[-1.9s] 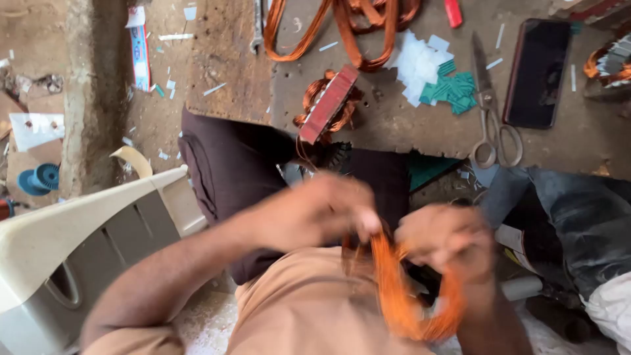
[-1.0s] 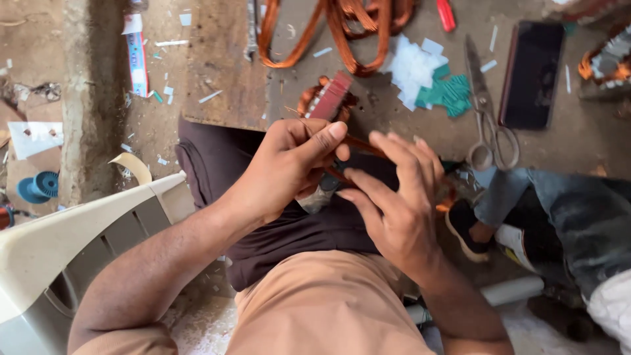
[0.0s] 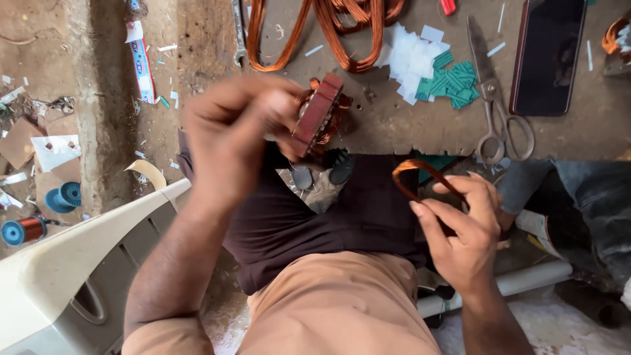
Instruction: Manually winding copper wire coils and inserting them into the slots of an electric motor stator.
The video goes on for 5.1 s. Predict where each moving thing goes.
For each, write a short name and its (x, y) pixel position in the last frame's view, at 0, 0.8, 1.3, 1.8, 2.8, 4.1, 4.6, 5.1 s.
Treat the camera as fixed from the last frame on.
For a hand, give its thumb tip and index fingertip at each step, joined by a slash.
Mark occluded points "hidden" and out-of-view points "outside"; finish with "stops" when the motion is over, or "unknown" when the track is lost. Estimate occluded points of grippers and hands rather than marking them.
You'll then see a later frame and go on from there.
copper wire coil: (434, 192) (361, 127) (346, 125) (340, 137) (344, 137) (369, 133) stops
small green insulation paper piece: hidden hidden hidden hidden hidden (377, 192) (363, 214) hidden
left hand: (282, 96)/(294, 96) (299, 114)/(304, 115) (291, 109)/(295, 105) (295, 108)/(299, 84) (300, 98)/(305, 86) (371, 196)/(375, 176) (353, 220)/(347, 206) (289, 96)/(301, 87)
right hand: (416, 207)/(425, 199) (330, 136)/(335, 127) (329, 139)/(333, 130) (347, 129)/(342, 119) (347, 121)/(342, 118) (380, 199)/(386, 184) (365, 217)/(374, 198) (340, 125)/(346, 116)

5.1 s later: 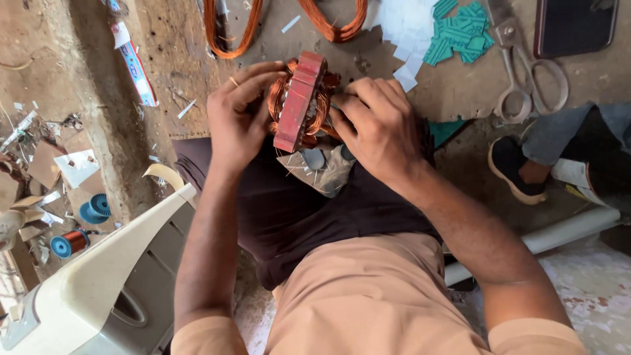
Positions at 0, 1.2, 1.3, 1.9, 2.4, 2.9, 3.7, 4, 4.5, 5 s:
copper wire coil: (362, 122) (362, 122) (362, 122) (362, 122) (362, 122) (362, 122) (362, 122) (362, 122) (363, 121) (381, 131)
small green insulation paper piece: hidden (438, 62) (438, 71) (390, 157) (361, 204) (326, 127) hidden hidden hidden hidden
left hand: (270, 86)/(282, 74) (226, 52)/(208, 46) (211, 60)/(190, 53) (373, 186)/(368, 163) (351, 216)/(349, 199) (252, 110)/(259, 100) (268, 116)/(275, 103) (271, 115)/(276, 104) (265, 88)/(266, 70) (296, 102)/(296, 86)
right hand: (334, 110)/(338, 100) (438, 81)/(439, 63) (434, 94)/(438, 79) (400, 159)/(408, 145) (367, 210)/(369, 191) (324, 132)/(329, 119) (322, 131)/(328, 123) (327, 139)/(320, 125) (422, 147)/(415, 140) (463, 153)/(453, 148)

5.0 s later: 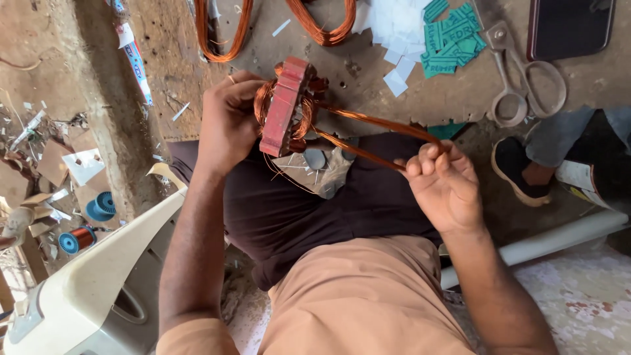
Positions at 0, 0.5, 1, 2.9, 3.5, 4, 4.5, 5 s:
copper wire coil: (363, 136) (375, 137) (391, 136) (357, 103) (331, 103) (327, 100) (326, 96) (325, 91)
left hand: (282, 105)/(281, 89) (232, 12)/(237, 4) (461, 119)/(449, 114) (476, 23)/(428, 2) (275, 111)/(271, 110) (278, 118)/(283, 107) (275, 122)/(286, 113) (277, 117)/(279, 108)
right hand: (450, 156)/(441, 151) (452, 163)/(456, 152) (465, 133)/(466, 131) (354, 126)/(352, 107) (311, 146)/(319, 147) (314, 140)/(315, 132) (310, 140)/(314, 133) (310, 133)/(316, 128)

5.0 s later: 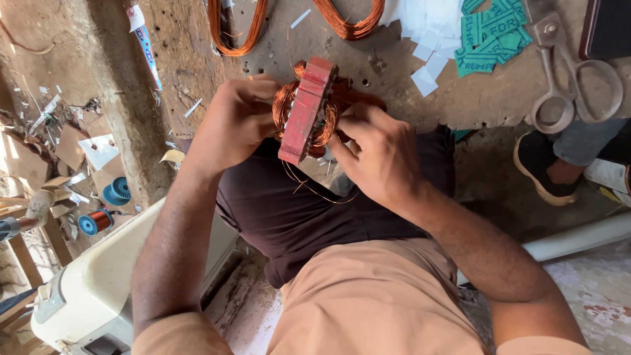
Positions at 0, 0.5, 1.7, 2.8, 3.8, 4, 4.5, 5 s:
copper wire coil: (351, 99) (349, 97) (341, 98) (346, 112) (352, 132) (345, 128) (340, 132) (341, 134)
left hand: (295, 119)/(297, 110) (280, 99)/(273, 98) (290, 100)/(298, 90) (275, 120)/(279, 112) (287, 115)/(303, 104) (286, 112)/(306, 95) (294, 109)/(298, 95) (288, 105)/(290, 95)
right hand: (329, 136)/(335, 131) (337, 143)/(337, 137) (333, 149)/(327, 141) (381, 130)/(396, 108) (372, 126)/(369, 116) (359, 124)/(356, 105) (347, 113)/(339, 100) (350, 107)/(343, 99)

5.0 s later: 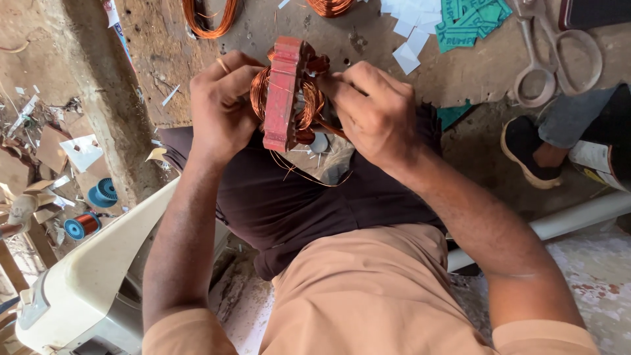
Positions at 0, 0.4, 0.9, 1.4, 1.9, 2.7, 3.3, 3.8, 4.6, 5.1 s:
copper wire coil: (325, 113) (323, 111) (322, 111) (344, 113) (325, 90) (346, 129) (355, 126) (338, 90) (323, 99) (325, 84)
red motor stator with copper windings: (283, 94) (281, 92) (282, 91) (290, 91) (289, 92) (296, 93) (289, 97) (269, 112) (289, 103) (290, 89)
left hand: (271, 85)/(272, 74) (276, 80)/(273, 68) (287, 79)/(281, 24) (267, 67)/(264, 45) (277, 94)/(277, 79) (316, 82)/(329, 35) (316, 94)/(321, 49) (285, 87)/(261, 46) (302, 91)/(309, 45) (309, 72)/(310, 27)
right hand: (333, 84)/(325, 76) (323, 91)/(324, 83) (330, 90)/(324, 79) (368, 97)/(366, 85) (332, 121)/(322, 113) (368, 158)/(361, 143) (390, 148)/(379, 140) (389, 148)/(368, 125) (333, 152)/(317, 148) (318, 125)/(316, 113)

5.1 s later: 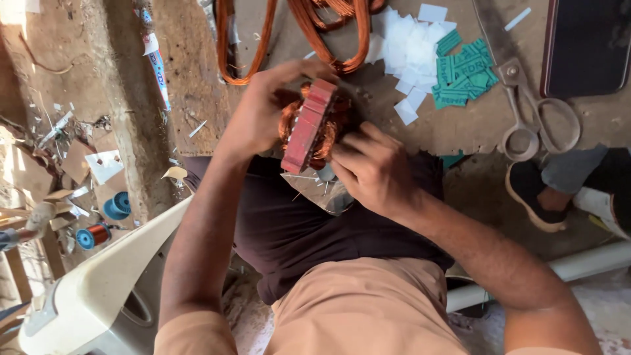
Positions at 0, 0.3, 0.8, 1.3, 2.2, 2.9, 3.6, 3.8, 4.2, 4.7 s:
copper wire coil: (341, 123) (337, 121) (333, 121) (329, 122) (332, 120) (332, 116) (328, 118) (323, 121) stops
red motor stator with copper windings: (309, 126) (306, 126) (307, 128) (305, 128) (309, 131) (308, 130) (305, 132) (298, 134) stops
left hand: (327, 113)/(331, 75) (294, 124)/(286, 116) (304, 129)/(311, 128) (294, 137)/(308, 131) (302, 141)/(312, 131) (302, 133)/(311, 126) (297, 137)/(305, 127) (294, 144)/(303, 121) (290, 145)/(299, 127) (282, 146)/(298, 125)
right hand: (332, 158)/(331, 148) (336, 155)/(337, 150) (330, 153)/(332, 149) (331, 150)/(336, 145) (329, 153)/(334, 144) (332, 150)/(339, 142) (329, 149)/(332, 139) (329, 148)/(330, 135) (328, 149)/(329, 133) (325, 151)/(326, 130)

